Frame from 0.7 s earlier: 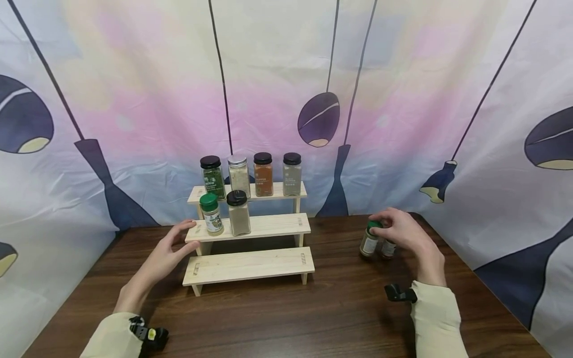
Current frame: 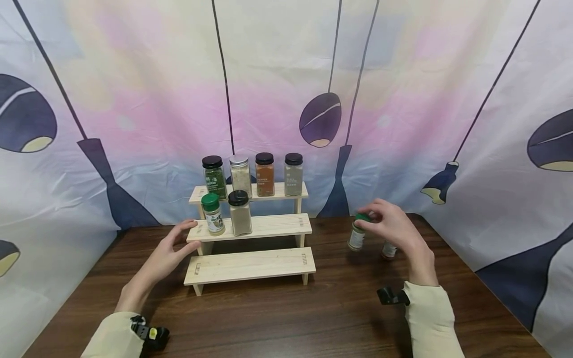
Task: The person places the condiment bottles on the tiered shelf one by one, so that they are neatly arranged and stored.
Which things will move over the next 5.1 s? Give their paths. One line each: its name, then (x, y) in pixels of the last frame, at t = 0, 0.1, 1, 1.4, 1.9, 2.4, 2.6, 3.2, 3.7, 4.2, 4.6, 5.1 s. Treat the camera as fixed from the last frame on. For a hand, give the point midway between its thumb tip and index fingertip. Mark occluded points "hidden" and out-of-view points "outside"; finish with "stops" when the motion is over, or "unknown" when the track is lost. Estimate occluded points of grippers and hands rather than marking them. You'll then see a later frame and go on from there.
green-capped spice bottle with pale contents: (358, 233) (356, 231) (332, 221) (313, 214) (285, 209) (270, 211) stops
right hand: (350, 219) (348, 218) (321, 209) (302, 203) (272, 197) (255, 198) (252, 198) (252, 198) (266, 197) (284, 206) (295, 215) (301, 217)

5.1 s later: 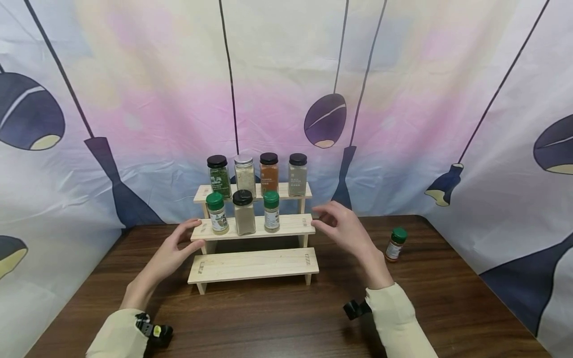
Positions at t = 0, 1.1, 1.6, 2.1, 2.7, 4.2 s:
green-capped spice bottle with reddish-brown contents: (395, 245) (395, 245) (395, 245) (395, 245) (393, 244) (352, 221)
right hand: (305, 218) (349, 216) (371, 217) (383, 227) (384, 230) (343, 209)

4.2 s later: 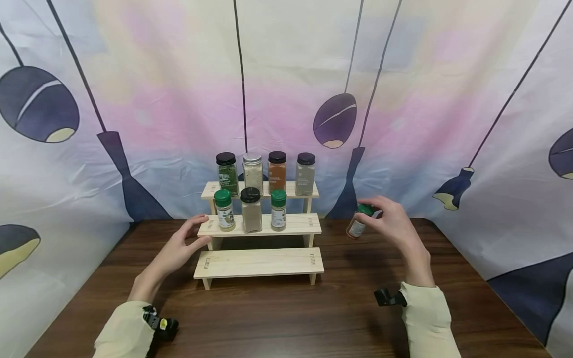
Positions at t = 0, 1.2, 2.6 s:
green-capped spice bottle with reddish-brown contents: (360, 222) (302, 209) (301, 210)
right hand: (350, 210) (287, 197) (312, 203)

